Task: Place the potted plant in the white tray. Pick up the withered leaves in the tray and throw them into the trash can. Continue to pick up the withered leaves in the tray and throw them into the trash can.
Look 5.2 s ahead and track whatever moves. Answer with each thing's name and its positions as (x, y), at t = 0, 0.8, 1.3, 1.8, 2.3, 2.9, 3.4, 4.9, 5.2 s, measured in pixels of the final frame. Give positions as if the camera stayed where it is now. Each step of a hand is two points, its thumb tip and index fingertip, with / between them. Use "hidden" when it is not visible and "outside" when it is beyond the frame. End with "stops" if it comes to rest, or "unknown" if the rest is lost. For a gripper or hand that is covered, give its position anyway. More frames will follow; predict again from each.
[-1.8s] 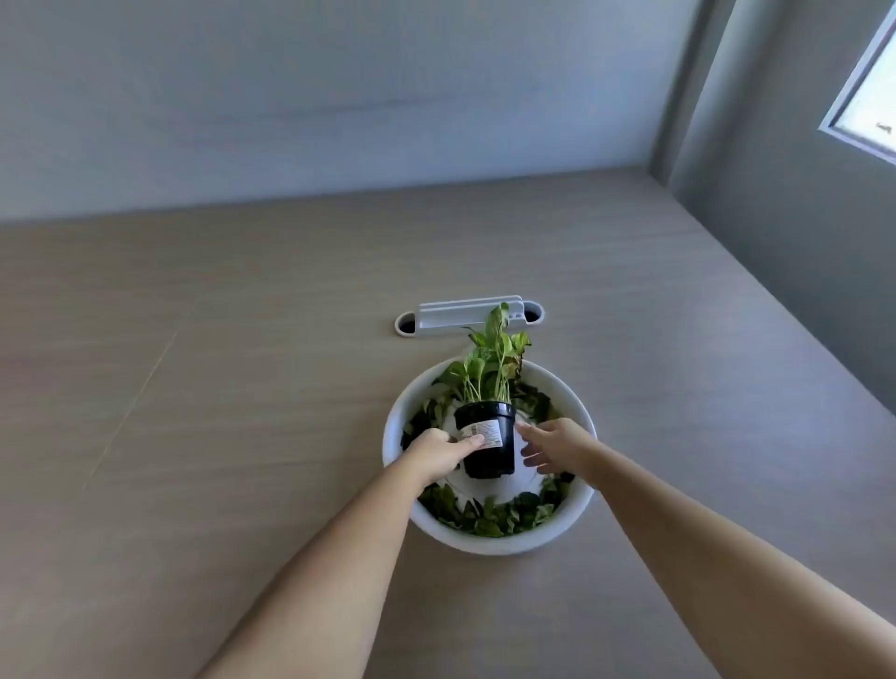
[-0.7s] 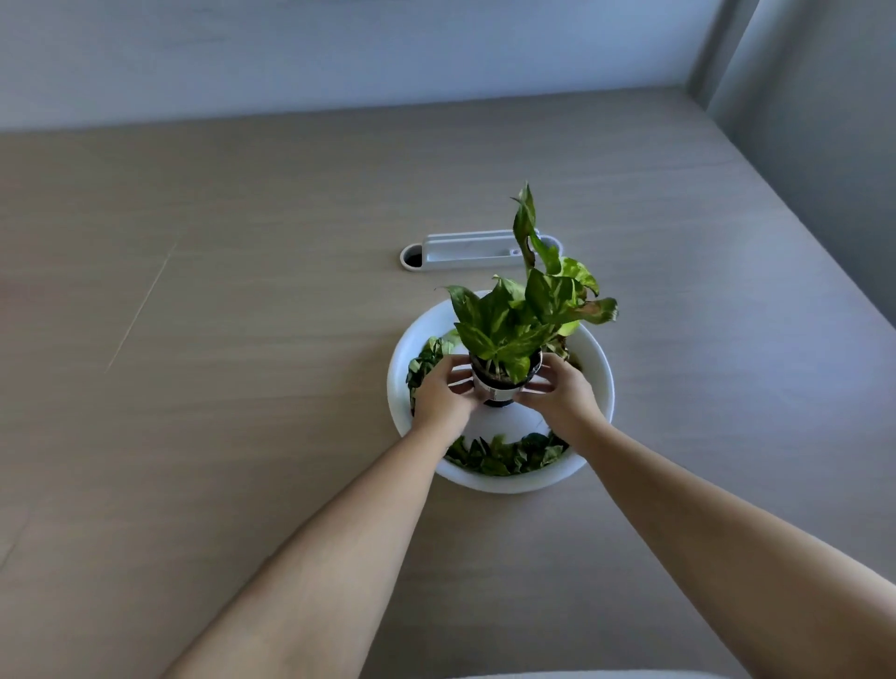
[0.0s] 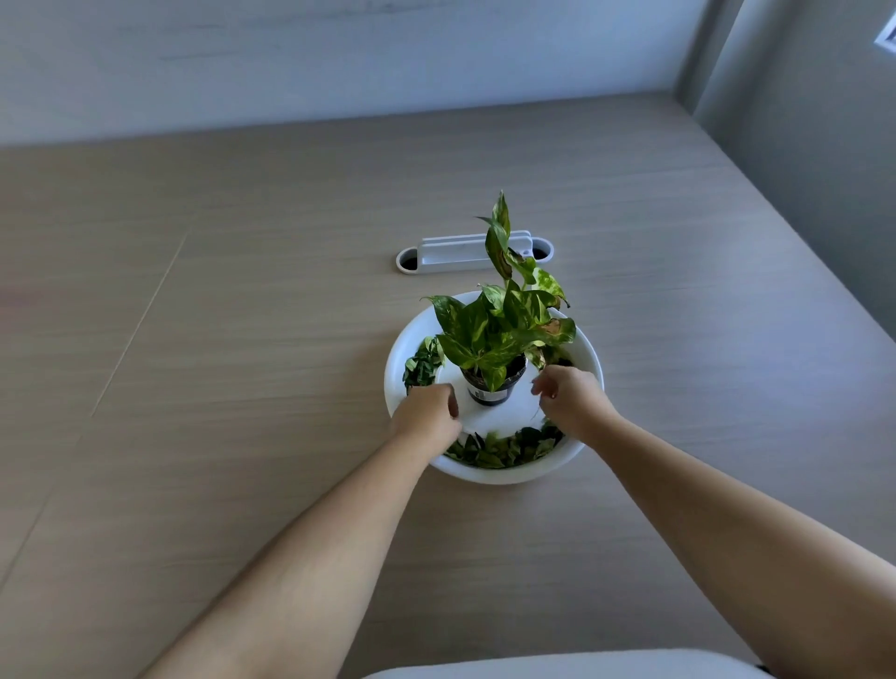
clump of withered leaves: (533, 441) (518, 440) (564, 433) outside outside hidden hidden hidden hidden
small bunch of withered leaves: hidden hidden hidden hidden hidden hidden hidden (488, 451) (504, 430)
pinch of withered leaves: hidden hidden hidden hidden hidden hidden hidden (457, 436) (451, 415)
left hand: (452, 417)/(454, 418) (464, 439)/(468, 439) (488, 429)/(497, 439) outside outside outside outside (441, 432)/(448, 434) (439, 414)/(446, 416)
right hand: (549, 394)/(533, 392) (532, 431)/(515, 433) (576, 440)/(559, 435) outside outside outside outside (509, 442)/(491, 446) (520, 424)/(505, 429)

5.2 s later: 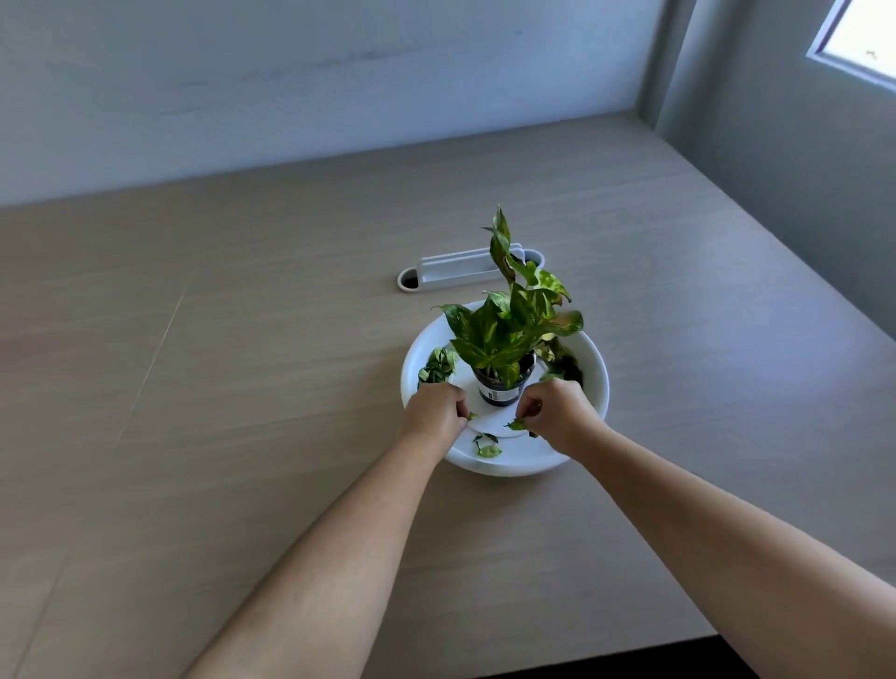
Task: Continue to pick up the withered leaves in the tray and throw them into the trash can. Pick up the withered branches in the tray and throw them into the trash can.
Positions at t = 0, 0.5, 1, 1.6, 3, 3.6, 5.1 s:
small bunch of withered leaves: (521, 424) (827, 485) outside outside hidden hidden hidden
pinch of withered leaves: (469, 416) (737, 474) outside outside hidden hidden hidden
dark withered sprig: hidden hidden hidden hidden hidden (447, 418) (555, 432)
left hand: (458, 416)/(464, 418) (727, 473)/(731, 475) outside outside (556, 434)/(552, 418) (440, 422)/(450, 401) (544, 432)/(553, 434)
right hand: (535, 417)/(522, 423) (827, 482)/(832, 486) outside outside (668, 435)/(652, 432) (491, 447)/(468, 425) (635, 431)/(617, 428)

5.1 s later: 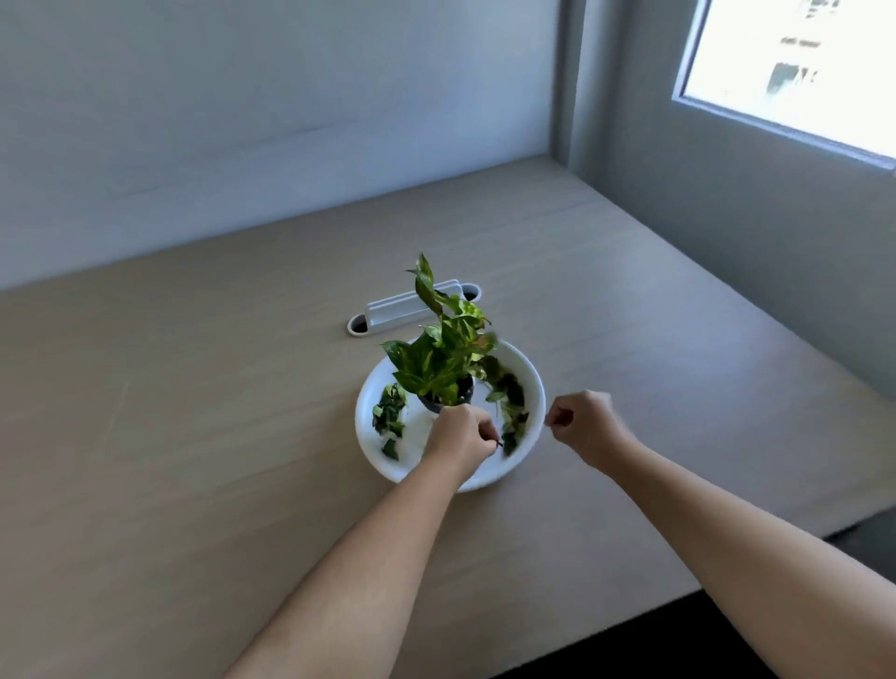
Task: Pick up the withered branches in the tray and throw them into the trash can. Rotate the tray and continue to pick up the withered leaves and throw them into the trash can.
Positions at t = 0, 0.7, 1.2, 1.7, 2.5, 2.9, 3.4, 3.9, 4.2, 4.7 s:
round white tray: (449, 413) (449, 413) (449, 413) (449, 413) (449, 413) (454, 416) (465, 413) stops
dark withered sprig: (497, 442) outside hidden hidden hidden hidden hidden hidden hidden hidden
left hand: (487, 443)/(496, 444) outside outside outside (648, 423)/(639, 412) (419, 488)/(415, 466) (462, 500)/(456, 478) (434, 485)/(430, 474) (425, 485)/(422, 469) (472, 488)/(460, 475)
right hand: (566, 429)/(551, 430) outside outside outside (718, 422)/(710, 427) (497, 478)/(484, 459) (547, 444)/(524, 441) (531, 462)/(514, 459) (517, 480)/(492, 465) (550, 434)/(518, 439)

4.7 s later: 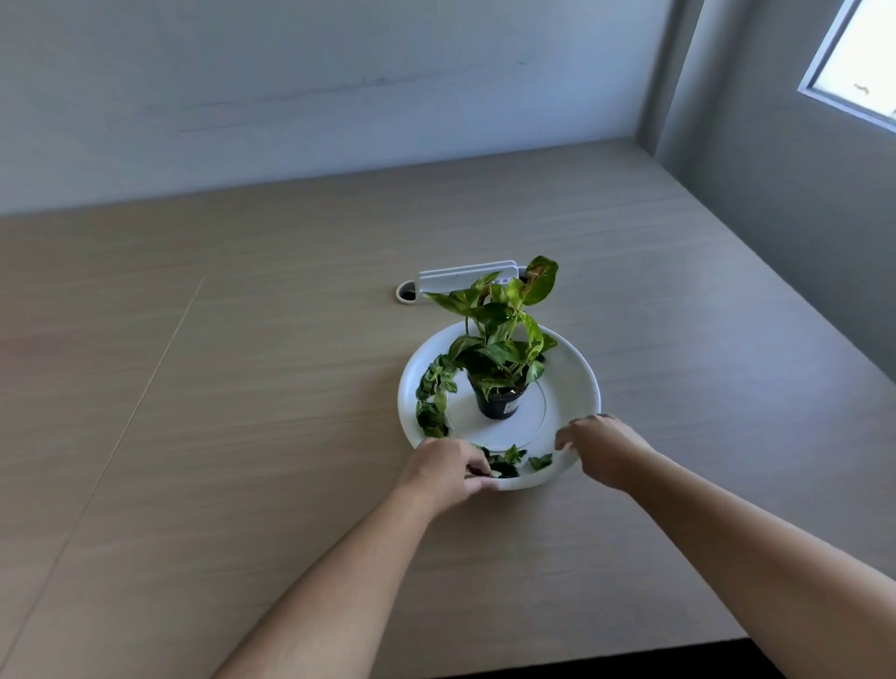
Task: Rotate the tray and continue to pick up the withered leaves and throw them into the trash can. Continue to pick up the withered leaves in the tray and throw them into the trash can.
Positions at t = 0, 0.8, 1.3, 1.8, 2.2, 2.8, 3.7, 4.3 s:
bunch of green leaf scraps: (510, 458) (519, 446) (518, 432) (775, 431) outside outside hidden hidden
small withered leaf sprig: hidden (474, 451) (469, 444) (676, 449) outside outside hidden hidden
left hand: (498, 480)/(487, 464) (466, 450)/(468, 449) (460, 435)/(467, 437) (671, 438)/(679, 442) outside outside outside (509, 449)/(506, 434)
right hand: (590, 443)/(554, 440) (533, 447)/(515, 449) (537, 431)/(524, 431) (781, 440)/(775, 436) outside outside outside (597, 453)/(579, 443)

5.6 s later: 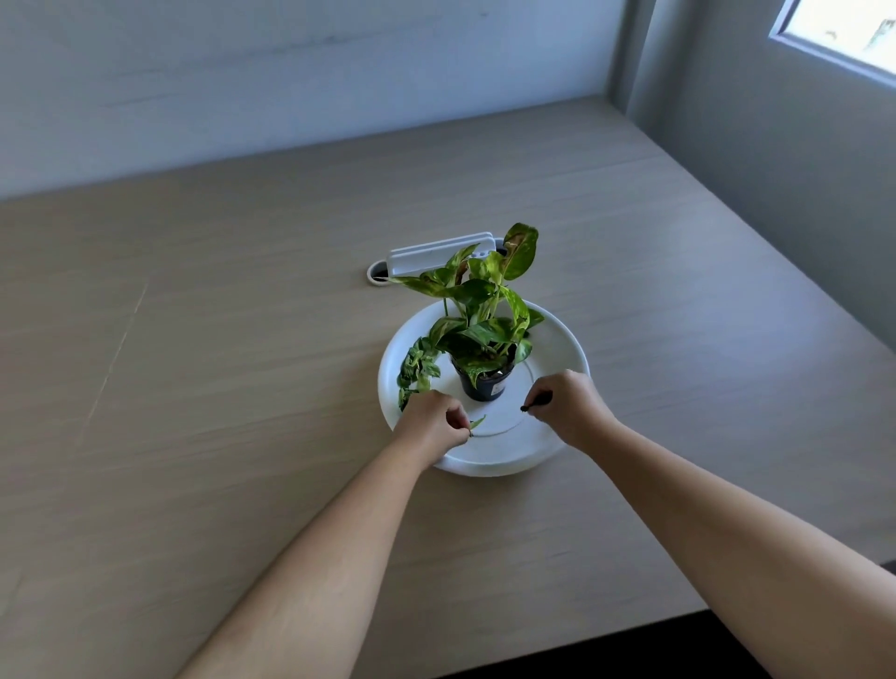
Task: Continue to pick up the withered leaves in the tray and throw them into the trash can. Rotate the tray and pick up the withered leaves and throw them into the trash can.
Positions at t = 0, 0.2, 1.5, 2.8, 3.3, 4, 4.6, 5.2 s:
round white tray: (484, 386) (484, 386) (484, 386) (484, 386) (486, 384) (495, 377) stops
thin green leaf scrap: (475, 423) (511, 433) outside hidden hidden hidden hidden hidden
dark leaf scrap: (536, 402) (570, 397) outside hidden hidden hidden hidden hidden
green and dark leaf scraps: hidden hidden hidden hidden hidden hidden (537, 423) (513, 427)
left hand: (461, 431)/(465, 432) (498, 439)/(501, 439) outside (654, 417)/(640, 398) (430, 463)/(428, 438) (445, 445)/(446, 430) (491, 451)/(482, 441) (475, 430)/(484, 418)
right hand: (538, 407)/(528, 408) (572, 405)/(561, 404) outside (747, 417)/(732, 411) (514, 469)/(502, 456) (550, 445)/(534, 442) (580, 425)/(554, 423) (514, 425)/(514, 413)

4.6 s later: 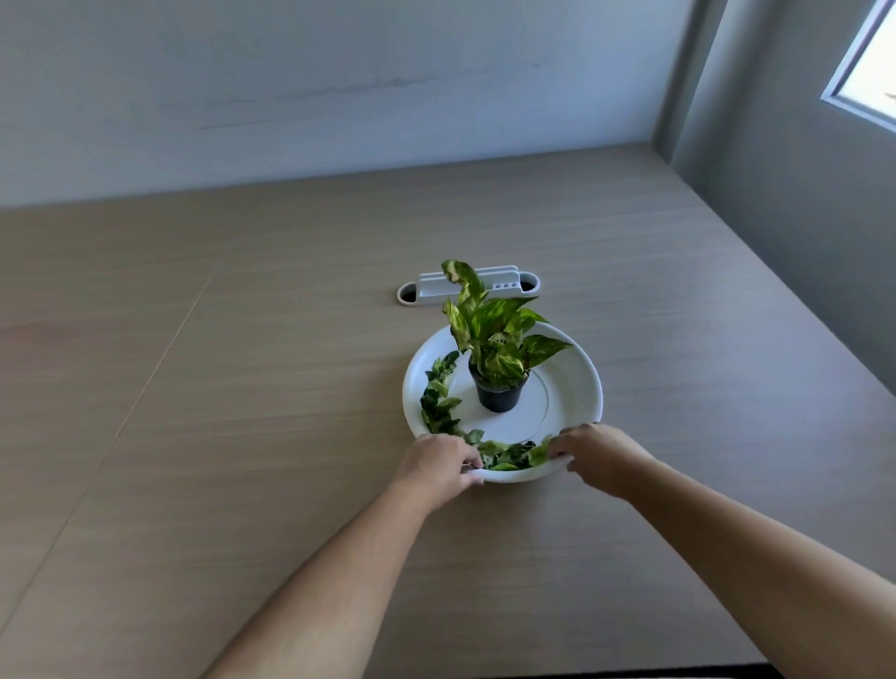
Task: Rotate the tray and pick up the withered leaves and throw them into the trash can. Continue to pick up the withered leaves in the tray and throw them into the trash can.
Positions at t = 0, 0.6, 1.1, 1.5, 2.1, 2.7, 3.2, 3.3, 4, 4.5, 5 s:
yellow-green leaf scraps: (490, 451) (488, 454) (480, 433) (593, 444) outside outside hidden hidden hidden hidden hidden
green and dark leaf scraps: (533, 454) (511, 454) (531, 427) (641, 434) outside outside hidden hidden hidden hidden hidden
left hand: (484, 474)/(478, 464) (474, 452)/(484, 442) (465, 432)/(474, 432) (578, 441)/(589, 442) outside outside outside outside (722, 478)/(717, 469) (504, 462)/(506, 437) (498, 444)/(510, 449)
right hand: (575, 461)/(550, 456) (511, 453)/(514, 441) (541, 420)/(527, 425) (655, 436)/(641, 430) outside outside outside outside (786, 480)/(769, 473) (544, 442)/(540, 429) (557, 443)/(544, 448)

